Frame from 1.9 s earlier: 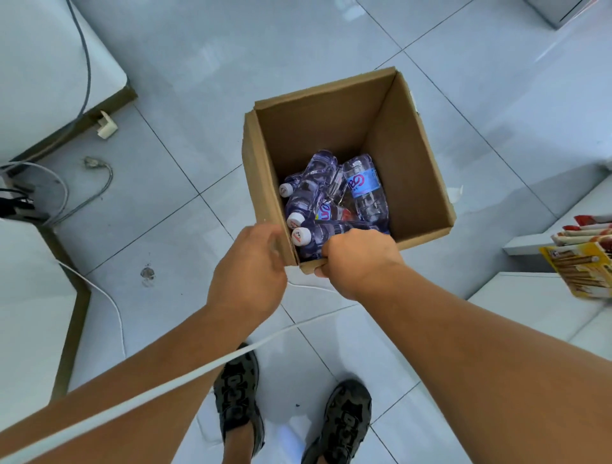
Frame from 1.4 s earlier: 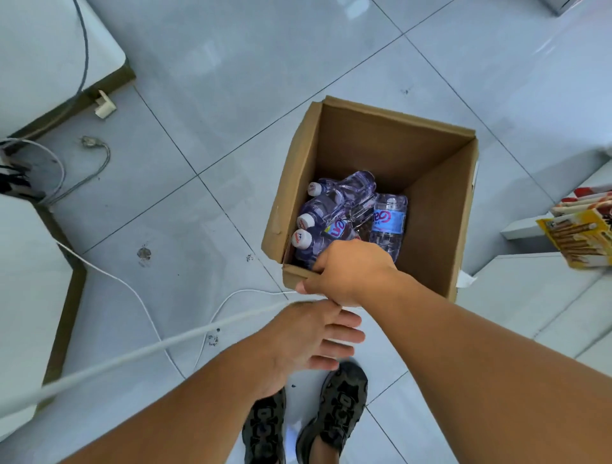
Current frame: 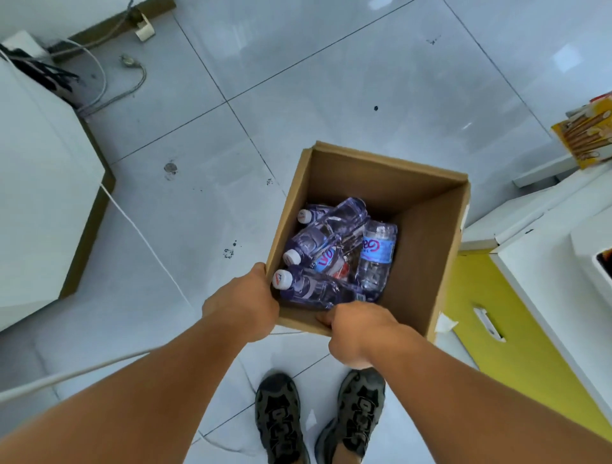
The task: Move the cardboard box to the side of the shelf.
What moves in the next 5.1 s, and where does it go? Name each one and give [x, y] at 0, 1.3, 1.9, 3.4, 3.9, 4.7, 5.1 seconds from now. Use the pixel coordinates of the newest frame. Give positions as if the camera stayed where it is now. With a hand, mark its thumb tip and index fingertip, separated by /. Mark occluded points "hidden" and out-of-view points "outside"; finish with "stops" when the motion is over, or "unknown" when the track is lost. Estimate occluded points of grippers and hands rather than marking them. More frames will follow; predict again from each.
open cardboard box: [368, 239] [385, 327] [439, 431] outside outside outside outside
left hand: [269, 290]/[269, 279] [280, 403]/[285, 383] outside outside outside outside outside
right hand: [341, 337]/[322, 327] [366, 431]/[345, 413] outside outside outside outside outside

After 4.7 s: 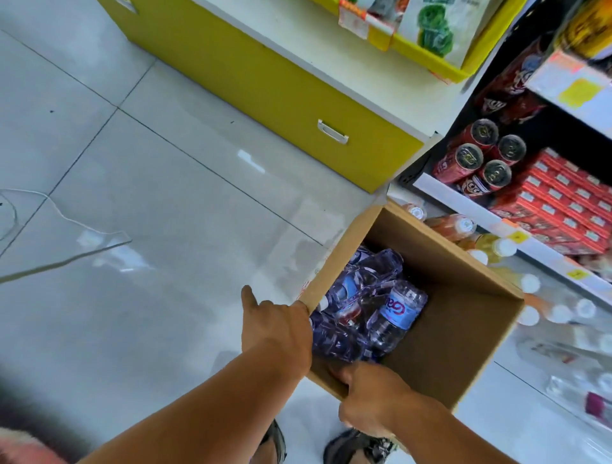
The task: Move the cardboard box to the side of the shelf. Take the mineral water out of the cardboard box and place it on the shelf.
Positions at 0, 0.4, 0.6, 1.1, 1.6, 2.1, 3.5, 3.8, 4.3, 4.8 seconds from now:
open cardboard box: [406, 311] [412, 318] [410, 317] [408, 329] [409, 346] stops
slim white-capped water bottle: [337, 342] [337, 342] [337, 342] [338, 365] outside hidden hidden hidden hidden hidden
left hand: [290, 333]/[293, 313] [298, 321]/[301, 306] [298, 323]/[301, 311] [299, 347]/[292, 342] [447, 361]/[406, 270] unknown
right hand: [348, 411]/[334, 382] [330, 421]/[337, 378] [329, 367]/[341, 360] [316, 349]/[318, 339] [595, 327]/[537, 230] unknown

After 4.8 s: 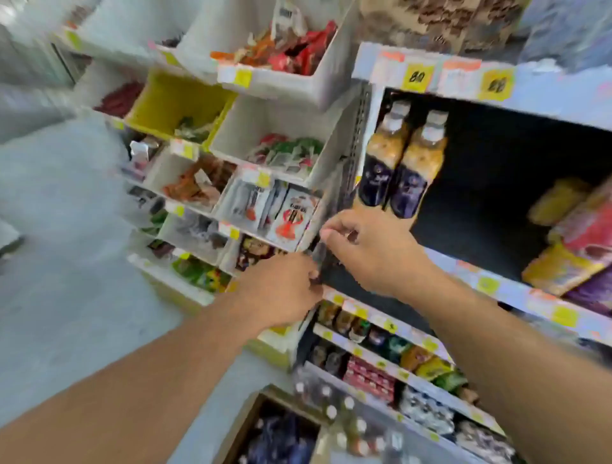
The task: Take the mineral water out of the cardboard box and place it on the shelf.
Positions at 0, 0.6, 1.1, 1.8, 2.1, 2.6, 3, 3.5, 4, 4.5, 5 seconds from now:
slim white-capped water bottle: [258, 444] [258, 444] [268, 439] [240, 416] [218, 325] outside outside outside outside outside outside
left hand: [328, 286]/[313, 288] [212, 452]/[212, 453] [223, 462]/[228, 457] [223, 424]/[224, 403] [217, 357]/[225, 317] outside unknown
right hand: [324, 227]/[320, 239] [241, 431]/[240, 437] outside/[242, 458] [242, 400]/[247, 391] [208, 298]/[219, 279] unknown

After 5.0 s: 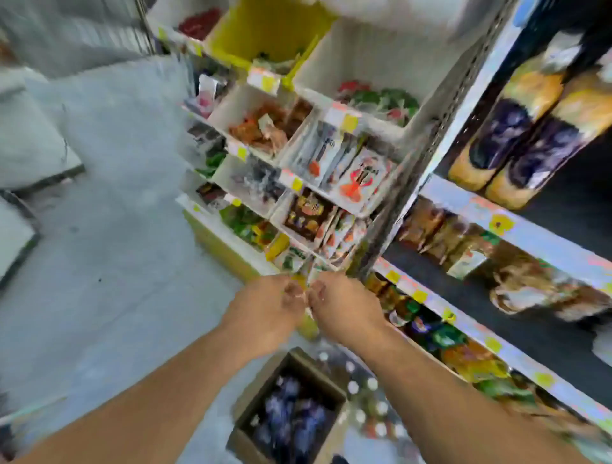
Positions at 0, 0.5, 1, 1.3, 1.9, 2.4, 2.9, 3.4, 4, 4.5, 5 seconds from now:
round blue-label water bottle: [274, 408] [274, 408] [278, 404] [278, 406] [307, 287] hidden hidden hidden hidden hidden hidden
left hand: [304, 296]/[306, 305] [257, 411]/[252, 419] [270, 414]/[271, 412] [265, 409]/[261, 416] [275, 279]/[270, 295] unknown
right hand: [312, 290]/[317, 300] [284, 403]/[288, 404] [271, 409]/[278, 390] [272, 412]/[290, 391] [313, 269]/[327, 288] unknown

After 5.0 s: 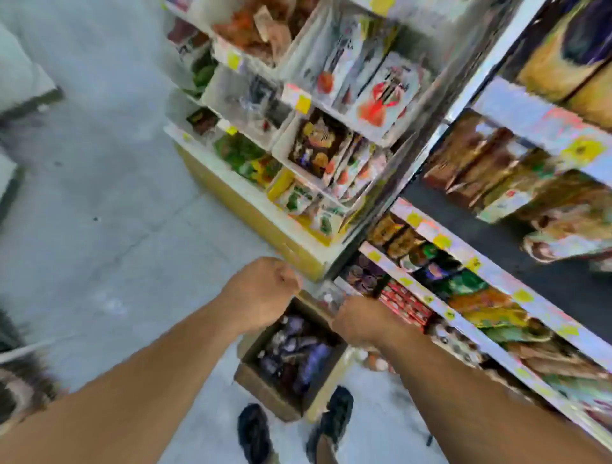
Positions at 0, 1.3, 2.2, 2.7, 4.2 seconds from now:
slim white-capped water bottle: [298, 327] [299, 321] outside hidden hidden
left hand: [297, 280]/[295, 294] [285, 329]/[285, 328] [433, 111]/[408, 14] unknown
right hand: [334, 319]/[343, 324] [291, 318]/[294, 313] outside unknown

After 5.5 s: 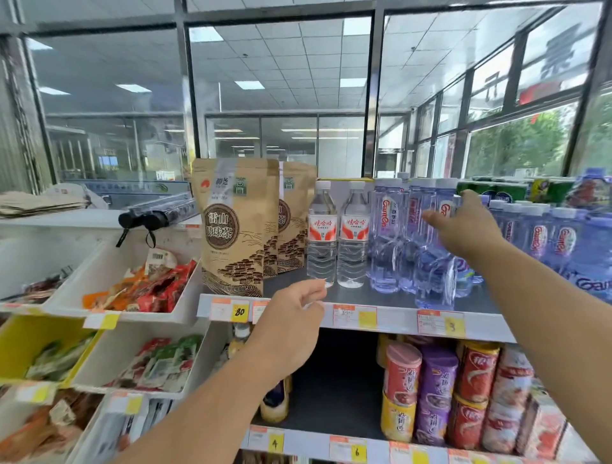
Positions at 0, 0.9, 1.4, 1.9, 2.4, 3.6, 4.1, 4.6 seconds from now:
slim white-capped water bottle: [439, 244] [435, 245] [423, 225] [425, 231] [456, 239] [432, 221] [434, 226] [446, 223]
left hand: [318, 303]/[327, 279] [353, 305]/[354, 284] [403, 288]/[387, 255] [414, 244]/[409, 235] [422, 263]/[429, 241] [371, 262]/[421, 300] [422, 288]/[405, 265] [409, 274]/[392, 261]
right hand: [427, 211]/[463, 200] [416, 239]/[446, 225] [418, 184]/[430, 204] [439, 200]/[435, 213] [468, 193]/[431, 218] [411, 205]/[422, 202] [413, 206]/[438, 210] [422, 198]/[449, 202]

